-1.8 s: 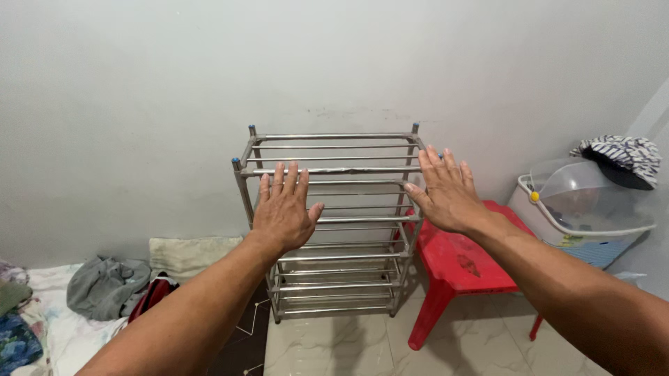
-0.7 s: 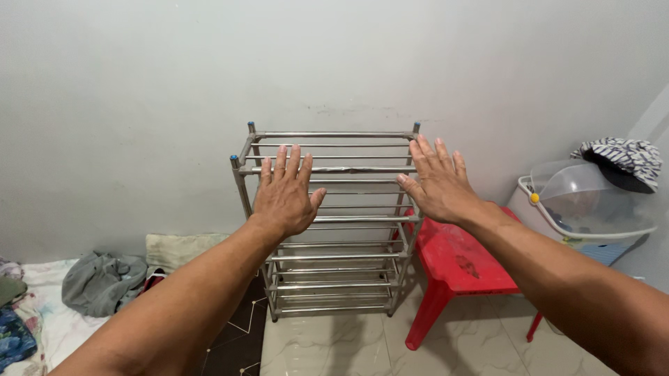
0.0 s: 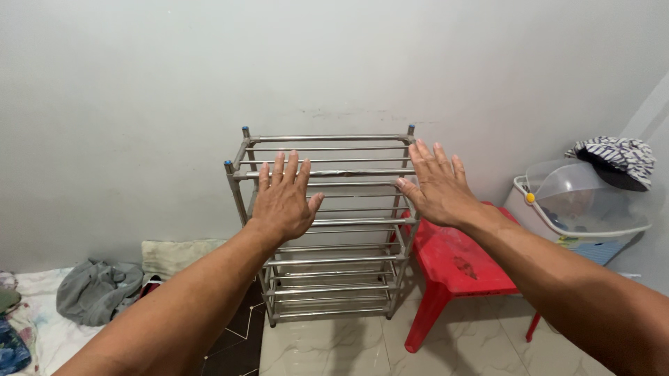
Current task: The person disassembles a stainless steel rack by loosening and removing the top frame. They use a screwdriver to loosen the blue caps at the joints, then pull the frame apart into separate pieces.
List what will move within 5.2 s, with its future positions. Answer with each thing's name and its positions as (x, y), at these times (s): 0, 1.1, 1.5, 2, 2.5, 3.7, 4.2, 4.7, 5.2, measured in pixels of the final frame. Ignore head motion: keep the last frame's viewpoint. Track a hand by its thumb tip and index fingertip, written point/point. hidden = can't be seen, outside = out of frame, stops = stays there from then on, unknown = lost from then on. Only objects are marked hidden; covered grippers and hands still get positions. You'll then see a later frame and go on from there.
left hand: (320, 194)/(304, 159) (323, 193)/(303, 170) (304, 194)/(287, 172) (301, 198)/(289, 172) (300, 205)/(287, 174) (302, 210)/(288, 173) (276, 224)/(249, 199) (236, 209)/(224, 202) (239, 206)/(231, 206)
right hand: (401, 183)/(414, 146) (393, 179)/(400, 155) (380, 184)/(388, 165) (436, 162)/(440, 159) (422, 162)/(418, 166) (419, 163)/(416, 168) (356, 168)/(353, 166) (269, 176)/(275, 182) (223, 178)/(232, 183)

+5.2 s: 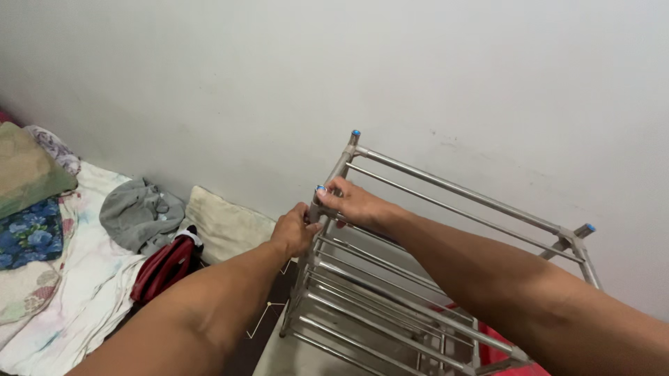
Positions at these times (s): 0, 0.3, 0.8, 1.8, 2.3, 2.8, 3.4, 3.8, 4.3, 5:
left hand: (320, 226)/(310, 219) (318, 230)/(315, 218) (319, 229)/(313, 217) (314, 222)/(326, 220) (319, 223)/(329, 222) (306, 219)/(317, 218) (307, 222)/(317, 221) (308, 221)/(316, 221) (305, 224)/(312, 230) (369, 187)/(354, 200)
right hand: (319, 192)/(325, 198) (303, 205)/(306, 206) (307, 206)/(310, 206) (322, 208)/(334, 200) (330, 210)/(334, 215) (325, 201)/(330, 214) (308, 174)/(316, 202) (306, 175)/(315, 204) (314, 172)/(314, 204) (384, 220)/(385, 226)

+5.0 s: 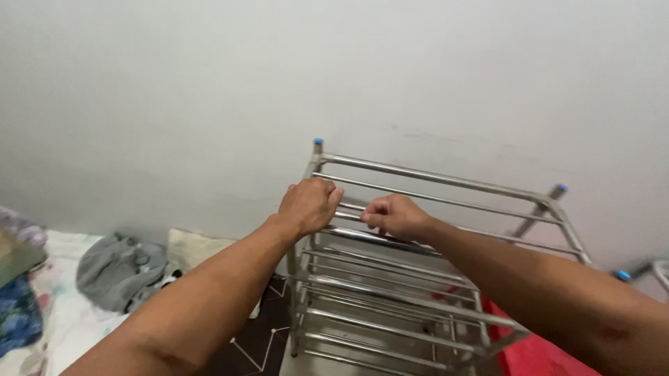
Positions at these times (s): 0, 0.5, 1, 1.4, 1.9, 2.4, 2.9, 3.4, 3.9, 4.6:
left hand: (339, 190)/(329, 206) (485, 218)/(469, 217) (605, 294)/(566, 265) (617, 289)/(573, 284) (609, 298)/(576, 291) (555, 214)/(539, 200) (561, 206)/(539, 192) (561, 207)/(539, 208) (560, 208)/(540, 210) (574, 199)/(533, 177)
right hand: (363, 218)/(365, 224) (538, 217)/(534, 215) (558, 296)/(547, 286) (546, 298)/(537, 289) (536, 297)/(531, 291) (548, 253)/(545, 254) (520, 218)/(514, 231) (508, 218)/(507, 217) (505, 223)/(502, 222) (519, 211)/(513, 225)

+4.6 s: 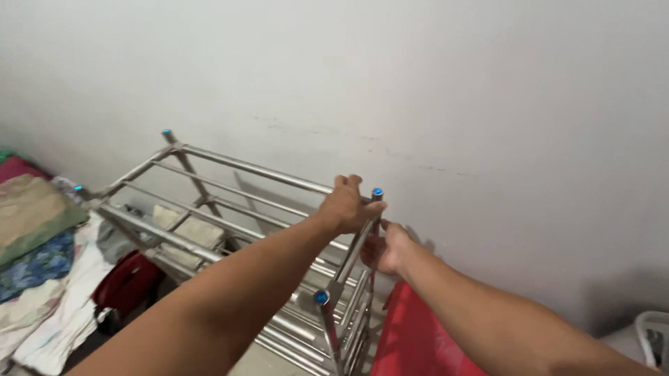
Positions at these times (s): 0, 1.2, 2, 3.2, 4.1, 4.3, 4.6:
left hand: (383, 207)/(354, 181) (341, 299)/(338, 266) outside outside outside/(496, 372) outside/(400, 362) outside
right hand: (379, 218)/(363, 232) (346, 257)/(341, 261) outside outside outside outside outside

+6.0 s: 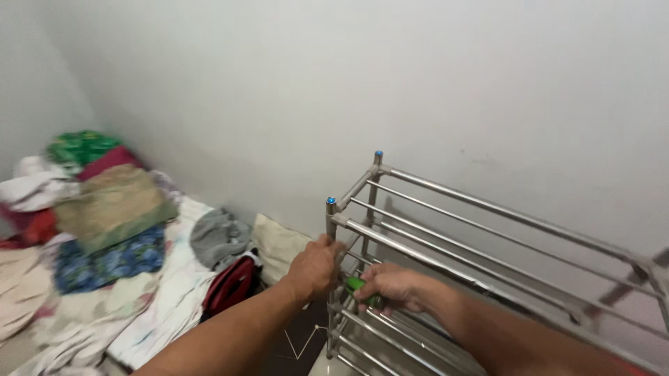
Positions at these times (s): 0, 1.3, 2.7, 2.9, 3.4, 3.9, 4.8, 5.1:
green-handled screwdriver: (352, 283) (350, 258) (338, 242) (334, 250) (337, 251) (336, 246) (333, 247) (336, 252)
left hand: (332, 274)/(343, 249) (344, 235)/(344, 228) (339, 238)/(353, 222) (341, 239)/(353, 227) stops
right hand: (360, 295)/(361, 290) (361, 283)/(357, 287) (343, 259)/(336, 258) (340, 258)/(332, 259) (341, 265)/(334, 264) (339, 258)/(332, 257) stops

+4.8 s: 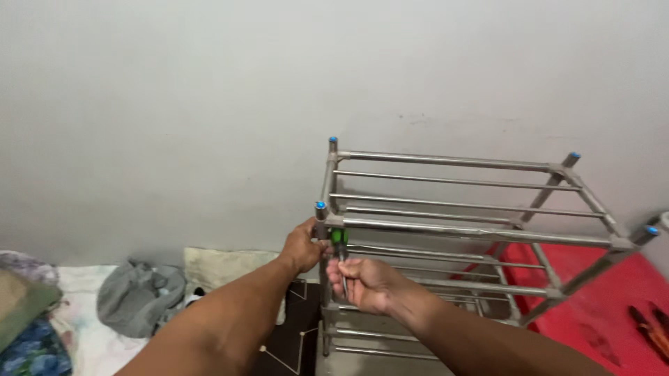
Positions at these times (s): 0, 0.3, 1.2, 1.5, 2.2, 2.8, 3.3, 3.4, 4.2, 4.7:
green-handled screwdriver: (341, 252) (343, 255) (362, 216) (356, 213) (341, 177) (339, 176) (344, 178) (345, 181) (358, 247) (346, 257)
left hand: (323, 239)/(328, 221) (324, 240)/(328, 225) (304, 248)/(324, 227) (315, 226)/(311, 208) (324, 172)/(320, 159) (321, 173)/(319, 166) (322, 170)/(323, 163) (321, 175)/(322, 163) (324, 249)/(331, 243) (333, 243)/(331, 227)
right hand: (341, 259)/(333, 261) (340, 260)/(331, 262) (360, 241)/(359, 239) (354, 227)/(350, 227) (347, 191)/(337, 188) (347, 192)/(338, 189) (350, 195)/(339, 191) (350, 196)/(341, 193) (361, 260)/(353, 260) (344, 268)/(333, 268)

